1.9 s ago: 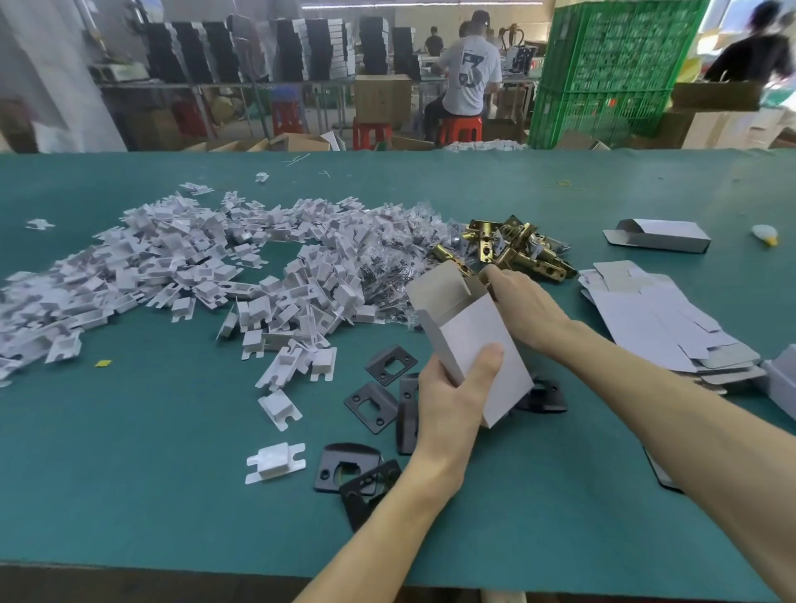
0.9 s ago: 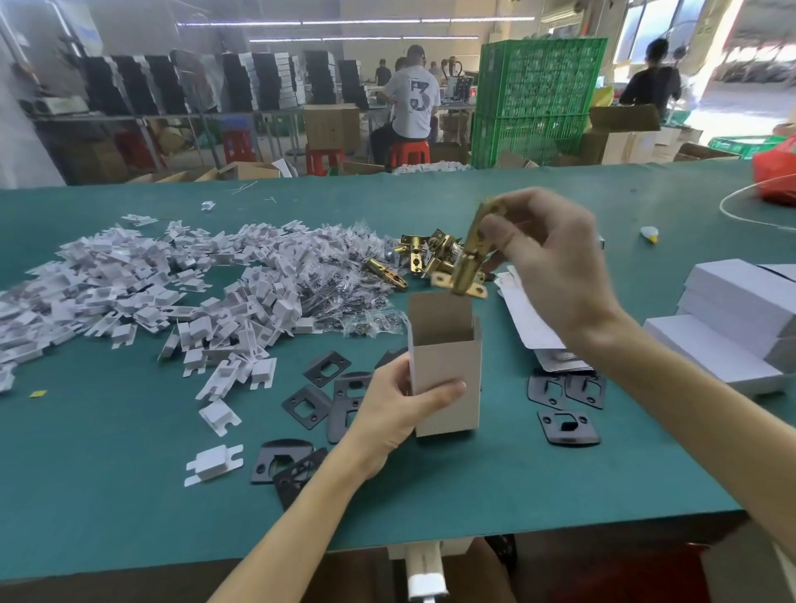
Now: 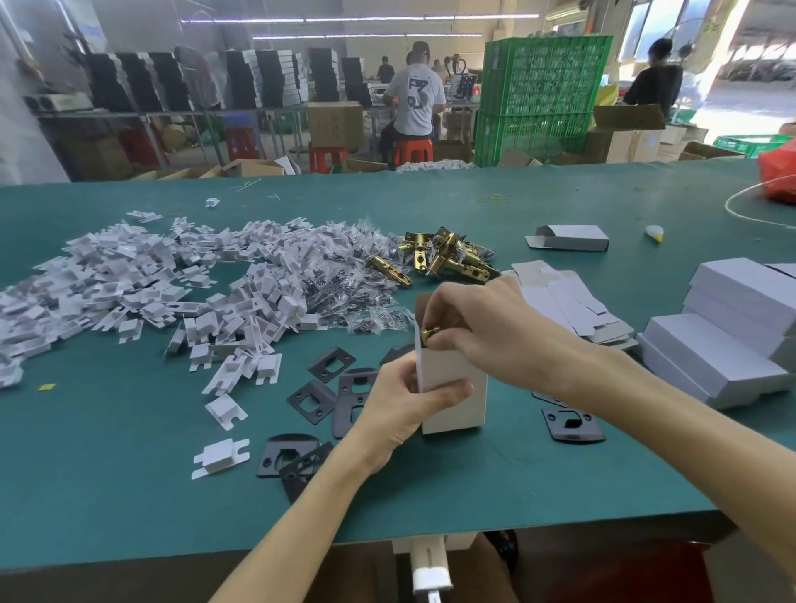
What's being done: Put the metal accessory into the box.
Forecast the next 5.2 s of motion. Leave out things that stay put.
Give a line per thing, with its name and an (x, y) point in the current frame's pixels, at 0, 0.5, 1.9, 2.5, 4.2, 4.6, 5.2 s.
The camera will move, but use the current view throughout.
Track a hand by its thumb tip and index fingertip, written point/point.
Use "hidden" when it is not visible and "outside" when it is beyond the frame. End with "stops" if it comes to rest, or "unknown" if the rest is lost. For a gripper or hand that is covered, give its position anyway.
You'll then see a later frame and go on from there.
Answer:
white cardboard box: (453, 383) (451, 385) (445, 422) (463, 376) hidden hidden (440, 382)
white plastic insert: (269, 367) (269, 367) (269, 367) (269, 367) (269, 367) (262, 374) (304, 289)
left hand: (472, 382)/(463, 360) (472, 385)/(464, 365) (467, 402)/(453, 395) (474, 395)/(470, 378) unknown
right hand: (430, 329)/(431, 324) (417, 335)/(439, 350) (367, 338)/(346, 332) (431, 330)/(417, 300) (277, 368)/(278, 340) (285, 374)/(274, 348) (306, 306)/(289, 275)

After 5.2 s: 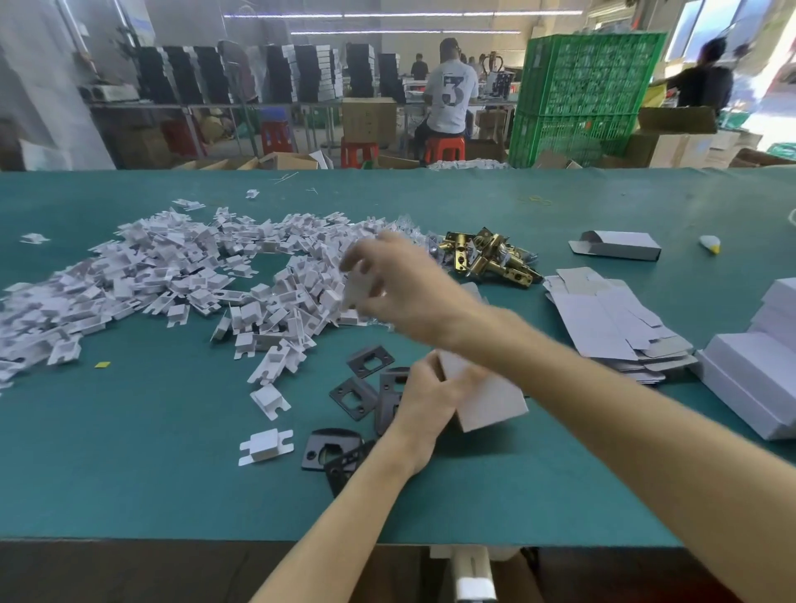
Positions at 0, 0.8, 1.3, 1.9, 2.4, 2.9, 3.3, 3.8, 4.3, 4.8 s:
white cardboard box: (485, 388) (482, 373) (448, 350) (448, 348) (445, 348) (422, 345) (434, 345) (472, 364) (477, 373) (482, 383)
black metal strike plate: hidden hidden hidden hidden hidden hidden (481, 322) (471, 278) (459, 323) hidden
left hand: (483, 365)/(476, 357) (501, 366)/(482, 352) (460, 342)/(454, 340) (456, 335)/(452, 337) (457, 333)/(454, 334) (421, 324)/(435, 332) (449, 331)/(442, 330) (493, 361)/(477, 343) (501, 366)/(482, 347) (504, 377)/(487, 356)
right hand: (359, 303)/(343, 270) (467, 316)/(466, 320) (495, 284)/(493, 274) (467, 331)/(475, 323) (463, 337)/(452, 314) (446, 376)/(459, 352) (480, 328)/(487, 318) (475, 270)/(476, 266) (475, 315)/(464, 316) (438, 332)/(484, 350)

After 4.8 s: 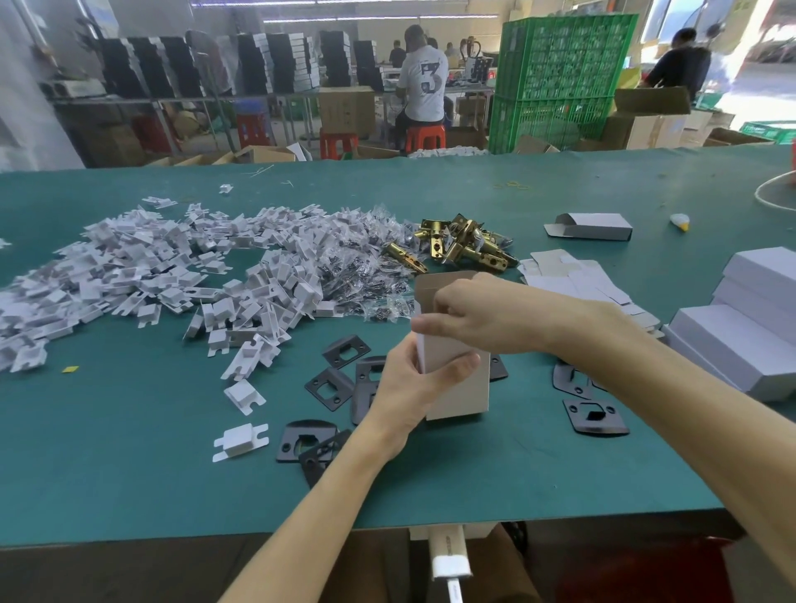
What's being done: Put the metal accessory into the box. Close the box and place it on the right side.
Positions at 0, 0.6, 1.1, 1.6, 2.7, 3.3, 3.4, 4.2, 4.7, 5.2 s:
white cardboard box: (454, 367) (417, 333) (449, 348) (449, 351) (440, 341) (453, 352) (457, 354) (461, 385) (461, 387) (436, 375)
small clear bag of screws: (469, 321) (469, 321) (468, 283) (466, 244) hidden hidden hidden hidden hidden hidden
left hand: (475, 359)/(459, 339) (427, 318)/(423, 320) (472, 355)/(451, 332) (474, 355)/(457, 329) (439, 324)/(433, 314) (446, 331)/(421, 281) (447, 333)/(432, 288) (446, 335)/(452, 317) (447, 336)/(449, 309) (416, 321)/(366, 274)
right hand: (407, 318)/(454, 334) (474, 329)/(477, 305) (473, 325)/(478, 320) (486, 246)/(473, 234) (462, 329)/(466, 301) (472, 341)/(485, 303) (473, 341)/(485, 305) (471, 349)/(466, 327) (466, 350)/(469, 339) (441, 364)/(443, 344)

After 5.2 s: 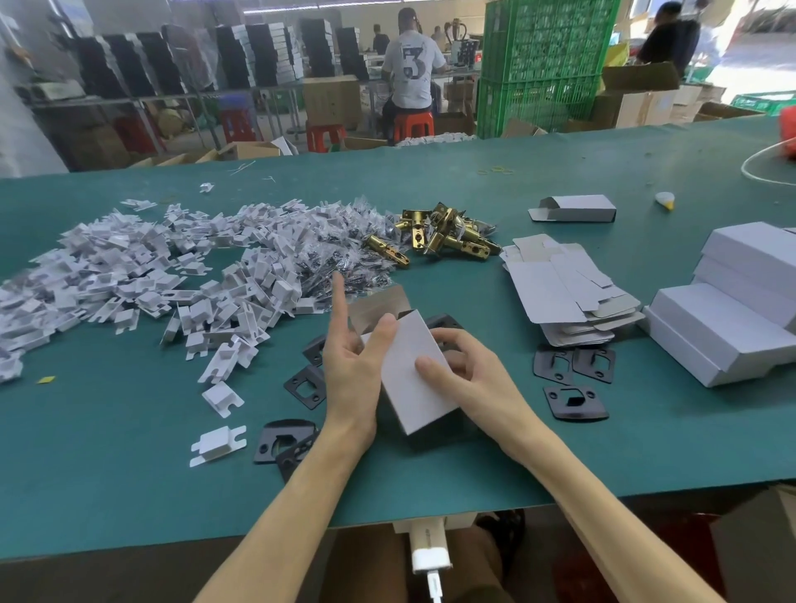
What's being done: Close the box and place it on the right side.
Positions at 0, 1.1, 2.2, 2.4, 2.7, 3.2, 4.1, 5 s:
white cardboard box: (412, 368) (433, 352) (455, 355) (452, 357) (443, 367) (442, 366) (435, 382) (591, 281)
left hand: (390, 315)/(336, 269) (387, 317)/(401, 307) (409, 328)/(417, 310) (403, 329)/(416, 315) (391, 316)/(417, 317) (388, 311)/(416, 310) (413, 335)/(428, 333) (414, 334)/(428, 325)
right hand: (416, 357)/(419, 337) (449, 338)/(456, 324) (492, 312)/(482, 334) (487, 315)/(479, 337) (468, 323)/(465, 343) (467, 321)/(464, 342) (409, 401)/(423, 322) (564, 287)/(583, 251)

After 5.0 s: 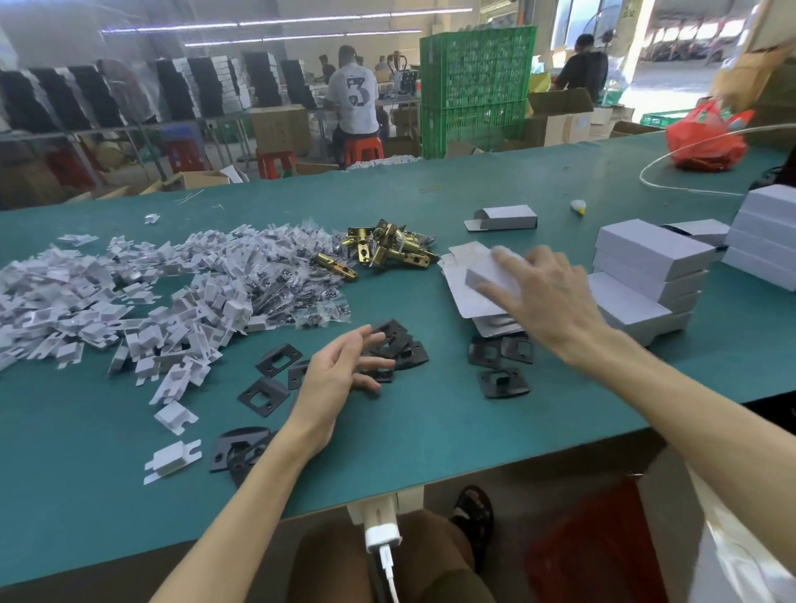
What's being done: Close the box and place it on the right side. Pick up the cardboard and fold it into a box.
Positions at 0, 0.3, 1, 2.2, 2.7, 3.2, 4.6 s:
white cardboard box: (495, 274) (582, 276) (606, 276) stops
white cardboard box blank: (470, 288) (470, 288) (470, 288) (365, 301) (338, 328) (338, 331) (360, 355)
left hand: (357, 336)/(371, 328) (357, 337)/(364, 324) (363, 339)/(371, 327) (339, 320)/(368, 323) (346, 330)/(360, 310) (360, 344)/(358, 311) (343, 330)/(357, 330)
right hand: (481, 282)/(497, 252) (548, 275)/(579, 262) (572, 273)/(594, 262) (421, 309)/(404, 303) (393, 354)/(381, 333) (390, 356)/(382, 340) (386, 344)/(369, 367)

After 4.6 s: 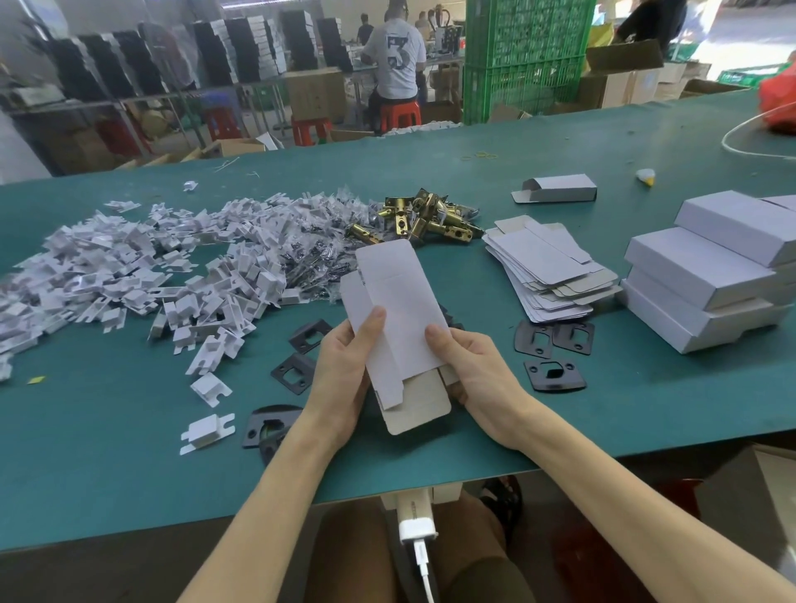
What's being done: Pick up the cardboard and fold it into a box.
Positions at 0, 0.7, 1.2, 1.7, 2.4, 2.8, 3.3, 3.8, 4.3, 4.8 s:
white cardboard box blank: (398, 336) (408, 364) (414, 374) (435, 341) (431, 355) (428, 361) (422, 366) (420, 376) (425, 379) (432, 377)
left hand: (381, 309)/(396, 309) (389, 322)/(407, 323) (398, 330)/(412, 322) (422, 341)/(419, 318) (414, 331)/(390, 286) (410, 333)/(401, 306) (404, 334)/(399, 308) (400, 327)/(387, 292) (399, 328)/(406, 300) (401, 329)/(405, 305)
right hand: (427, 326)/(407, 349) (429, 328)/(403, 354) (434, 324)/(411, 350) (467, 309)/(437, 314) (442, 312)/(430, 291) (439, 317)/(437, 289) (443, 325)/(435, 310) (442, 332)/(430, 322) stops

